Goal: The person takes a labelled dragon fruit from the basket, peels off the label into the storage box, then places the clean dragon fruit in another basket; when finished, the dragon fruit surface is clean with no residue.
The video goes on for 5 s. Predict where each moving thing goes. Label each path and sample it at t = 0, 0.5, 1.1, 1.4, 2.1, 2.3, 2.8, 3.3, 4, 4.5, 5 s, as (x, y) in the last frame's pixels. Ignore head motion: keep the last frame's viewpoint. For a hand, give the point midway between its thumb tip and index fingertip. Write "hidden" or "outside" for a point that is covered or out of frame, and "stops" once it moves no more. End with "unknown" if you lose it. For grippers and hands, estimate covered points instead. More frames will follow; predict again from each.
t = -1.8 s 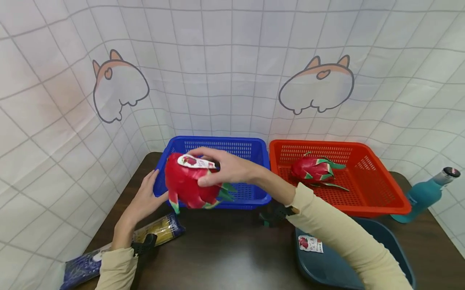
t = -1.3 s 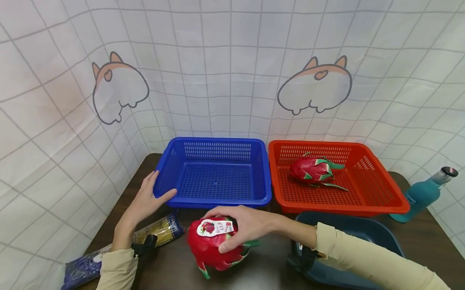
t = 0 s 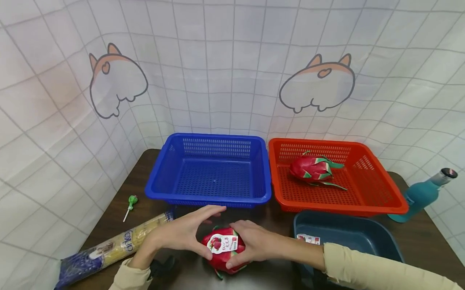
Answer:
white dragon fruit label: (222, 243) (222, 243) (222, 242) (222, 242) (220, 244) (220, 244) (220, 245) (220, 245) (227, 236) (243, 244) (299, 228)
left hand: (220, 226) (226, 240) (226, 244) (226, 245) (226, 245) (225, 246) (225, 247) (225, 247) (226, 244) stops
right hand: (226, 241) (227, 242) (217, 237) (216, 238) (219, 230) (218, 230) (217, 230) (218, 231) (223, 222) (239, 227) (294, 217)

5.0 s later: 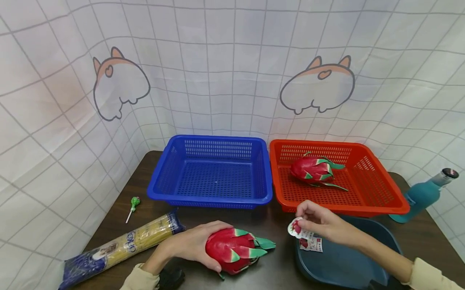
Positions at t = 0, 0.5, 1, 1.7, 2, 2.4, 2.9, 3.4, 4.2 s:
white dragon fruit label: (300, 229) (336, 242) (345, 259) stops
right hand: (295, 218) (328, 231) (336, 246) (332, 251) (330, 250) (329, 236) (373, 191) (376, 196) (379, 198)

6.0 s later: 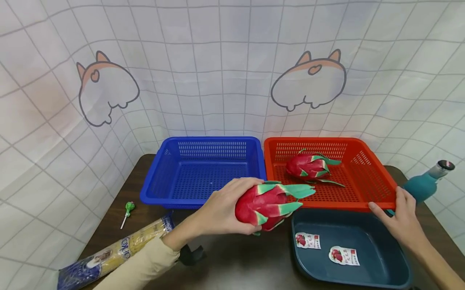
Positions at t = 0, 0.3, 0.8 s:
red dragon fruit with green tips: (264, 206) (291, 176) (316, 173)
left hand: (262, 203) (284, 175) (312, 172)

